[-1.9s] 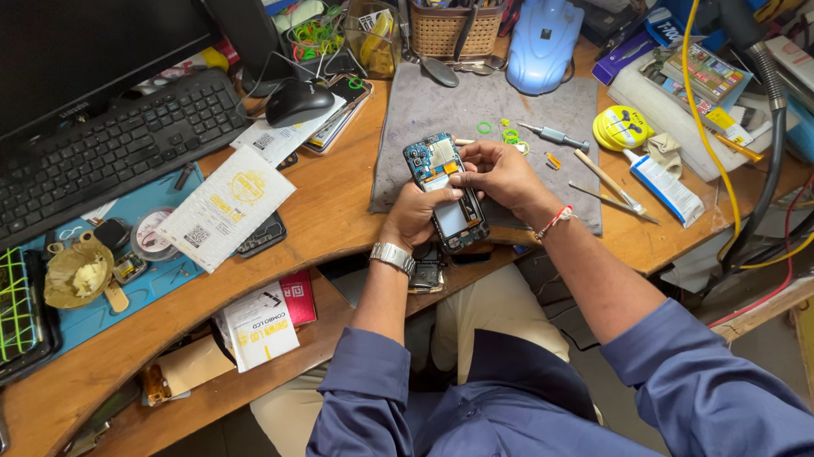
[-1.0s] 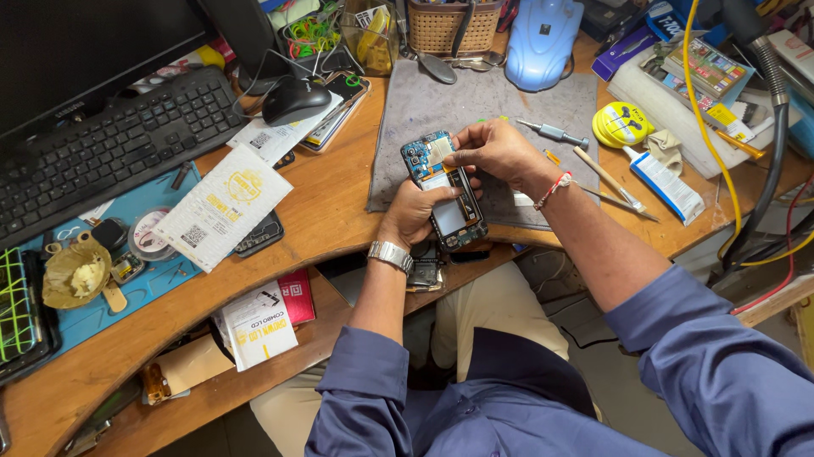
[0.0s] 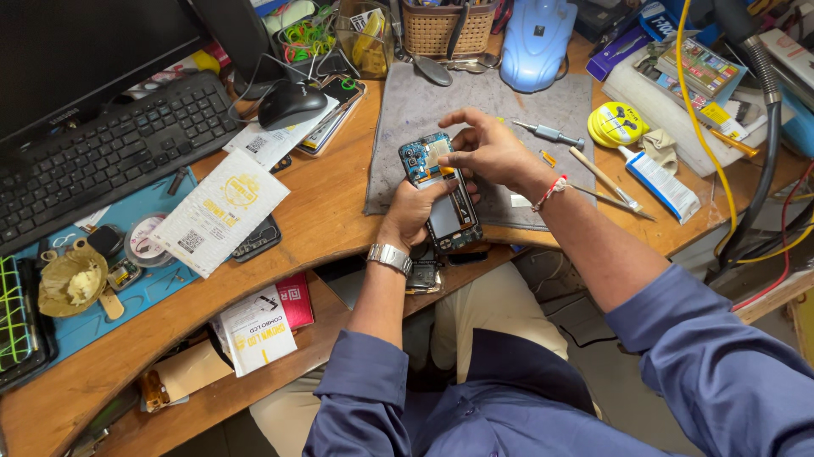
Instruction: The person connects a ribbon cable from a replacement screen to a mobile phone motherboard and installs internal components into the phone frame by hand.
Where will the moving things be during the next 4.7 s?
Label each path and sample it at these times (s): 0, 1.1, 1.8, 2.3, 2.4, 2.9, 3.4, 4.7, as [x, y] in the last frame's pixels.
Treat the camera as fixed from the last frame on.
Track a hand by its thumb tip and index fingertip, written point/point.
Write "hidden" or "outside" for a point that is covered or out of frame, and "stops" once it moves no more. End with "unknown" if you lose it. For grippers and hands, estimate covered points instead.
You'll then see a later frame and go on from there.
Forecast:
right hand: [444, 163]/[443, 131] [443, 158]/[434, 138] [441, 163]/[441, 137] [444, 163]/[445, 140] [434, 164]/[438, 139] [431, 166]/[437, 132] [435, 161]/[436, 133] [518, 105]/[486, 90]

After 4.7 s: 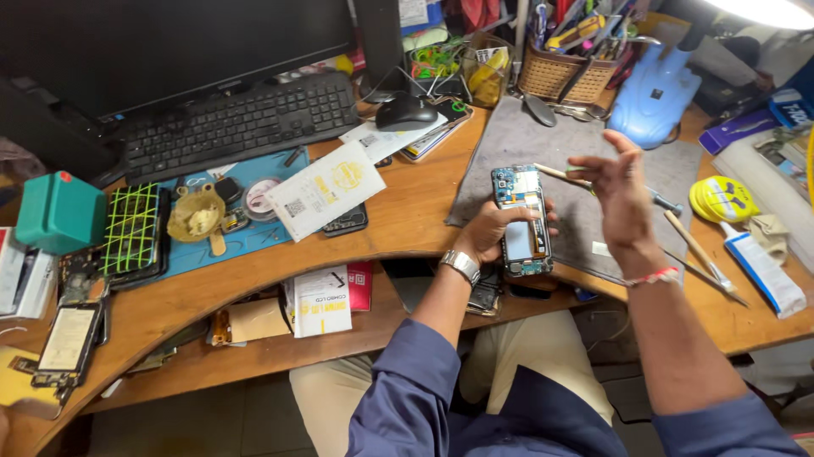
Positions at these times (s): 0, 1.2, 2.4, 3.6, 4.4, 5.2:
opened smartphone with exposed blue motherboard: [521, 221] [525, 213] [539, 202] [534, 218] [524, 210] [524, 213]
left hand: [533, 214]/[545, 201] [536, 212]/[550, 202] [476, 173]/[487, 154] [484, 190]/[497, 183] [494, 198]/[495, 182] [510, 206]/[490, 183]
right hand: [634, 150]/[603, 133] [617, 228]/[651, 165] [565, 232]/[550, 190] [654, 218]/[658, 217] [536, 229]/[540, 221] [534, 226]/[539, 221]

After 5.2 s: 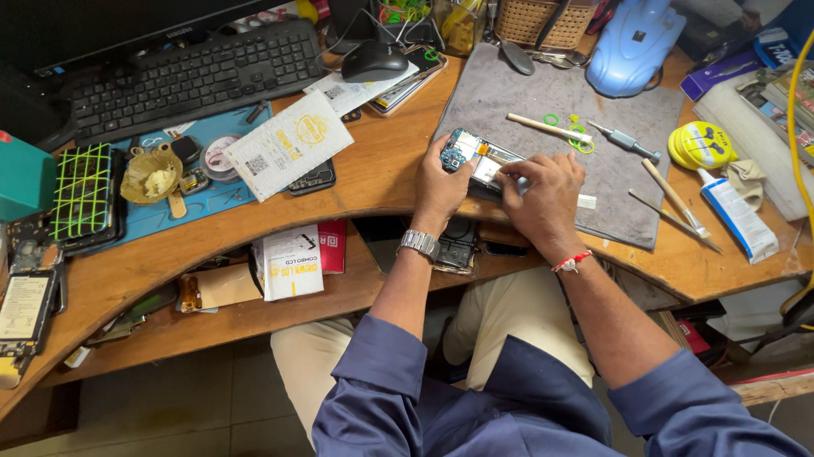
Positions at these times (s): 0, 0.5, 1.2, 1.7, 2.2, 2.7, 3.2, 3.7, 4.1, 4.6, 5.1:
left hand: [475, 159]/[455, 137] [457, 158]/[457, 132] [466, 162]/[459, 134] [471, 166]/[461, 133] [471, 169]/[459, 133] [471, 169]/[459, 133] [469, 169]/[457, 134] [467, 172]/[457, 134] [466, 173]/[459, 134] [458, 168]/[455, 136] [451, 174]/[458, 141]
right hand: [499, 178]/[504, 173] [498, 175]/[503, 171] [482, 175]/[491, 173] [483, 178]/[489, 174] [484, 178]/[488, 175] [482, 179]/[482, 169] [480, 190]/[475, 173] [479, 192]/[475, 172] [477, 196]/[474, 169] [481, 186]/[478, 170] [478, 194]/[473, 176]

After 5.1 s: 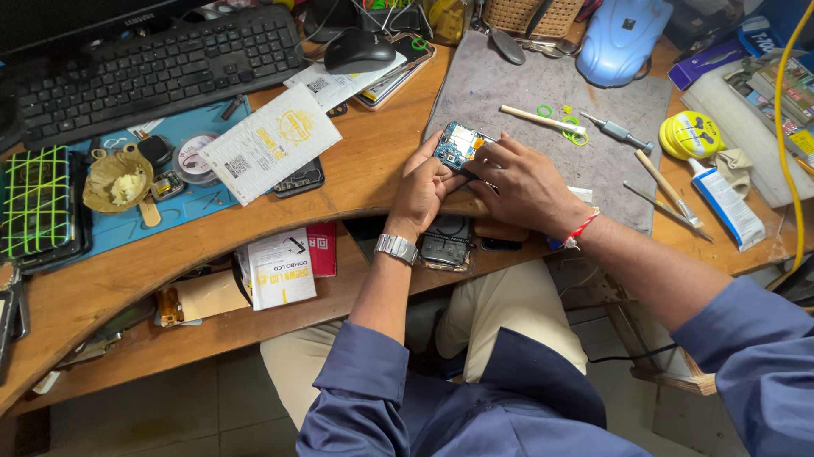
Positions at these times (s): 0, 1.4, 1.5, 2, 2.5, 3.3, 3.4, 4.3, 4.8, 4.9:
left hand: [442, 167]/[446, 131] [446, 163]/[444, 130] [451, 167]/[444, 131] [458, 163]/[447, 127] stops
right hand: [472, 188]/[467, 169] [471, 193]/[464, 168] [474, 196]/[464, 166] [483, 191]/[469, 167] [484, 190]/[475, 162] [482, 176]/[480, 166] [485, 172]/[483, 165] [479, 173]/[481, 169] [477, 173]/[479, 169] [477, 176]/[476, 162]

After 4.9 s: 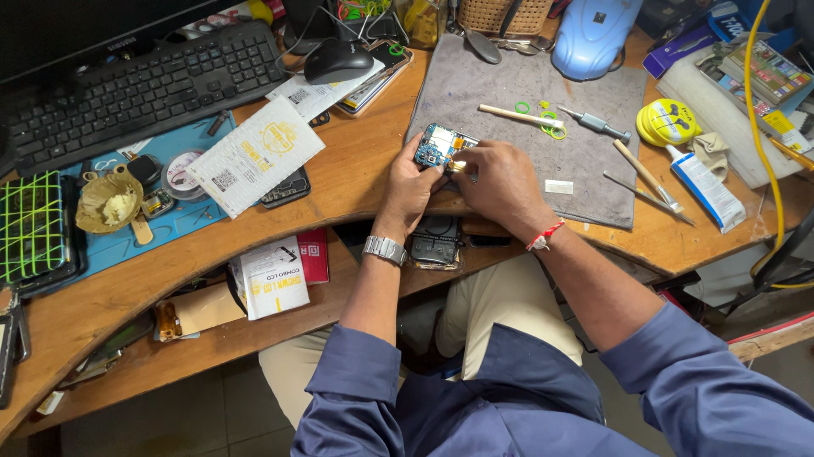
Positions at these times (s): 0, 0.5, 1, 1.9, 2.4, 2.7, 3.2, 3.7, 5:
right hand: [456, 177]/[455, 163] [455, 188]/[448, 171] [461, 177]/[451, 166] [458, 179]/[456, 170] [459, 179]/[451, 166] [461, 182]/[448, 170] [459, 196]/[452, 176] [479, 197]/[482, 158] [505, 173]/[514, 141]

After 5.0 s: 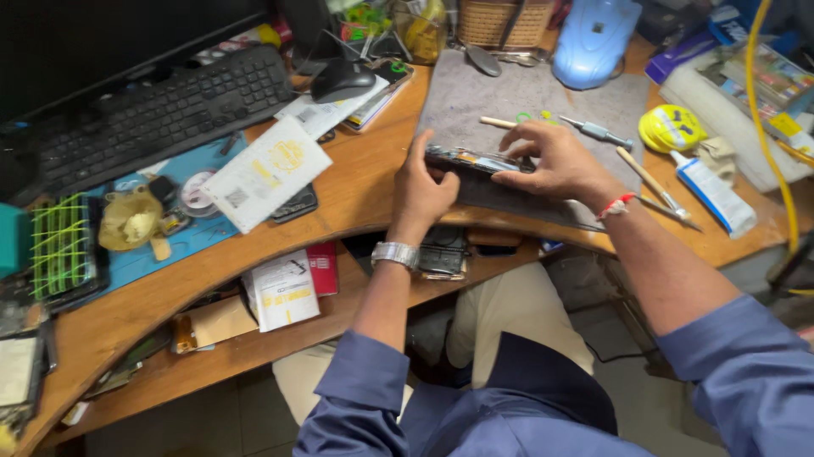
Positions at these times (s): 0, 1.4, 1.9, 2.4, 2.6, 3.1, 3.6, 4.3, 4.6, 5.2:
opened smartphone with exposed blue motherboard: [477, 161] [480, 148] stops
left hand: [451, 175]/[431, 134] [451, 122]/[448, 132] [453, 117]/[448, 128] [453, 117]/[447, 129] [453, 115]/[445, 124] [454, 114]/[446, 125] [451, 114]/[441, 121] [456, 113]/[445, 123] stops
right hand: [503, 179]/[510, 149] [473, 127]/[477, 126] [475, 127]/[479, 130] [474, 129]/[478, 131] stops

